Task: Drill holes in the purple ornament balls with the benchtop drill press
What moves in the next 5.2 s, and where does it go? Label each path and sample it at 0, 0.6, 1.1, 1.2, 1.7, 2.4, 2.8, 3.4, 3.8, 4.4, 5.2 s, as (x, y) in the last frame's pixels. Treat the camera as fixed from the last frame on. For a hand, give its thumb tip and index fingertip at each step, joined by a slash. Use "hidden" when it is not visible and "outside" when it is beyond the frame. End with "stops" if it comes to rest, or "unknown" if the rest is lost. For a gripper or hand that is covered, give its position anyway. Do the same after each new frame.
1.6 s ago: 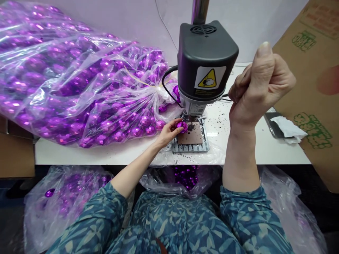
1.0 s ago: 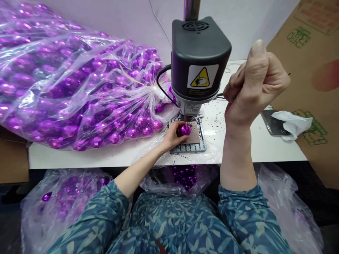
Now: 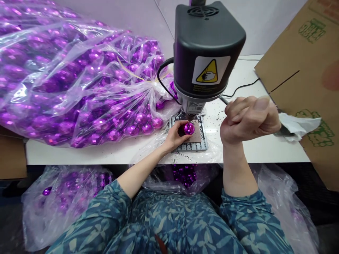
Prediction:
purple ornament ball: (189, 128) (189, 128) (190, 166) (186, 172) hidden hidden hidden hidden hidden hidden hidden
purple ornament ball: hidden hidden hidden hidden hidden (177, 124) (183, 125) (188, 129) (189, 129) (188, 128) hidden
drill press feed lever: (225, 101) (221, 106) (229, 90) (228, 90) (228, 90) (227, 92) (227, 93) (227, 96) (224, 101) (227, 96) (228, 90)
left hand: (191, 136)/(187, 123) (192, 136)/(187, 123) (193, 175)/(192, 160) (191, 178)/(191, 164) (166, 113)/(168, 109) (176, 120)/(178, 119) (186, 129)/(180, 120) (191, 136)/(187, 122) (191, 136)/(187, 123) (191, 135)/(186, 123) (173, 110)/(175, 104)
right hand: (260, 102)/(240, 122) (241, 117)/(233, 131) (291, 20)/(247, 76) (291, 22)/(245, 77) (285, 27)/(244, 79) (284, 32)/(243, 81) (283, 37)/(246, 84) (277, 61)/(242, 102) (256, 103)/(238, 124) (271, 63)/(243, 101) (284, 29)/(241, 80)

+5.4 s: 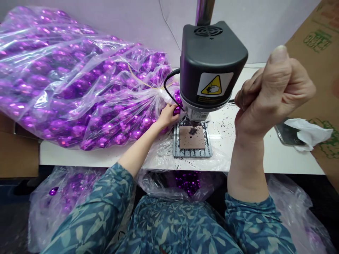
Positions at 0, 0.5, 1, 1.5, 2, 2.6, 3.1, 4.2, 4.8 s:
purple ornament ball: (176, 110) (183, 132) (191, 134) (192, 135) (192, 135) (192, 135) (180, 185) hidden hidden
purple ornament ball: hidden (174, 112) (174, 112) (174, 112) (174, 112) (174, 112) (174, 112) (187, 130) (192, 134)
drill press feed lever: (232, 102) (231, 103) (231, 104) (230, 105) (228, 110) (227, 113) (231, 101) stops
left hand: (178, 116)/(179, 108) (184, 132)/(183, 124) (193, 140)/(190, 128) (194, 142)/(192, 129) (194, 142)/(192, 129) (195, 142)/(190, 129) (188, 163)/(184, 155) (189, 135)/(185, 123) (193, 141)/(191, 128)
right hand: (282, 51)/(247, 93) (284, 55)/(248, 95) (284, 57)/(248, 95) (282, 70)/(247, 107) (264, 112)/(242, 131) (256, 116)/(241, 134) (282, 44)/(249, 88) (285, 55)/(251, 95) (284, 59)/(251, 99)

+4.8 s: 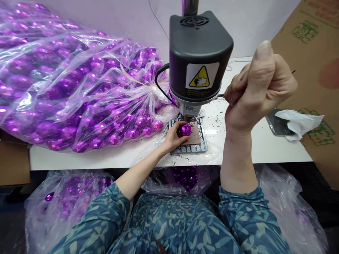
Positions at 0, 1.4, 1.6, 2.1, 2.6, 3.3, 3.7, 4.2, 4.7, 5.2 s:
purple ornament ball: (186, 130) (187, 130) (188, 130) (185, 183) hidden hidden hidden hidden hidden hidden
purple ornament ball: hidden hidden hidden hidden hidden (176, 126) (183, 129) (188, 130) stops
drill press feed lever: (221, 95) (218, 106) (219, 102) (221, 92) (222, 93) (221, 96) (222, 96) (221, 98) (219, 103) (218, 107)
left hand: (189, 137)/(186, 124) (191, 136)/(186, 125) (191, 135)/(186, 125) (184, 155)/(184, 147) (161, 106)/(164, 102) (175, 124)/(178, 121) (187, 134)/(182, 123) (190, 137)/(187, 124) stops
right hand: (268, 46)/(241, 90) (239, 120)/(231, 130) (250, 94)/(233, 119) (267, 31)/(236, 78) (268, 36)/(235, 82) (269, 44)/(236, 88) (269, 47)/(239, 90) (268, 59)/(237, 102) (254, 102)/(235, 123) (238, 117)/(233, 131)

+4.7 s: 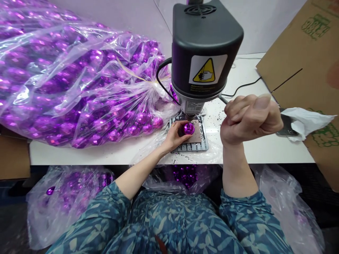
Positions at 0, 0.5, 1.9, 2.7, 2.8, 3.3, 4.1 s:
drill press feed lever: (224, 100) (221, 105) (227, 90) (232, 80) (233, 80) (231, 81) (227, 87)
large plastic bag of purple balls: (77, 78) (77, 78) (32, 69) outside outside outside outside
left hand: (191, 136)/(187, 123) (191, 136)/(187, 123) (153, 101)/(155, 105) (149, 129)/(150, 134) (149, 130)/(150, 135) (160, 123)/(163, 119) (166, 129)/(166, 131)
right hand: (262, 100)/(239, 122) (244, 116)/(236, 130) (283, 23)/(243, 79) (279, 23)/(256, 78) (278, 26)/(257, 78) (279, 17)/(259, 77) (276, 20)/(256, 80)

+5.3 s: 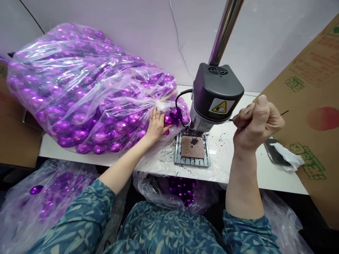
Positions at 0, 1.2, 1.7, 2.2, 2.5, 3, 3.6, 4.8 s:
purple ornament ball: hidden (160, 108) (171, 136) (177, 146) (182, 143) (189, 141) (194, 144) (193, 144)
drill press feed lever: (231, 120) (232, 120) (233, 119) (230, 122) (230, 122) (230, 122) (231, 122) (225, 128)
large plastic bag of purple balls: (95, 93) (99, 92) (119, 98) stops
left hand: (170, 125)/(166, 115) (166, 113)/(159, 104) (174, 137)/(172, 128) (179, 140)/(177, 138) (182, 140)/(178, 136) (191, 143)/(185, 136) (196, 152)/(194, 140) (197, 150)/(192, 140)
right hand: (262, 96)/(245, 121) (264, 99)/(242, 123) (264, 100)/(245, 124) (262, 101)/(244, 124) (262, 102)/(245, 124) (263, 103)/(244, 124) (265, 104)/(244, 124) (240, 140)/(234, 149)

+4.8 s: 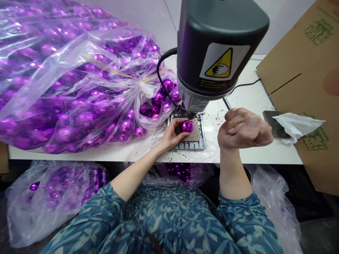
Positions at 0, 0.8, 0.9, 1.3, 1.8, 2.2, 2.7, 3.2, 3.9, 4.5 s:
purple ornament ball: hidden hidden hidden (158, 108) (178, 125) (176, 123) (182, 123) (188, 125) stops
drill press feed lever: (227, 103) (236, 89) (236, 89) (236, 91) (237, 92) (237, 93) (238, 94) (238, 94) (234, 97) (229, 102)
left hand: (191, 133)/(186, 123) (171, 144)/(174, 138) (160, 121)/(165, 116) (161, 113)/(161, 103) (179, 126)/(174, 116) (172, 119)/(171, 113) (185, 123)/(179, 117) (190, 132)/(186, 120) stops
right hand: (249, 120)/(237, 131) (318, 17)/(259, 86) (314, 21)/(258, 86) (316, 27)/(255, 85) (311, 40)/(256, 91) (315, 40)/(255, 92) (316, 44)/(260, 95) (310, 48)/(256, 96) (285, 88)/(251, 120) (251, 120)/(239, 130)

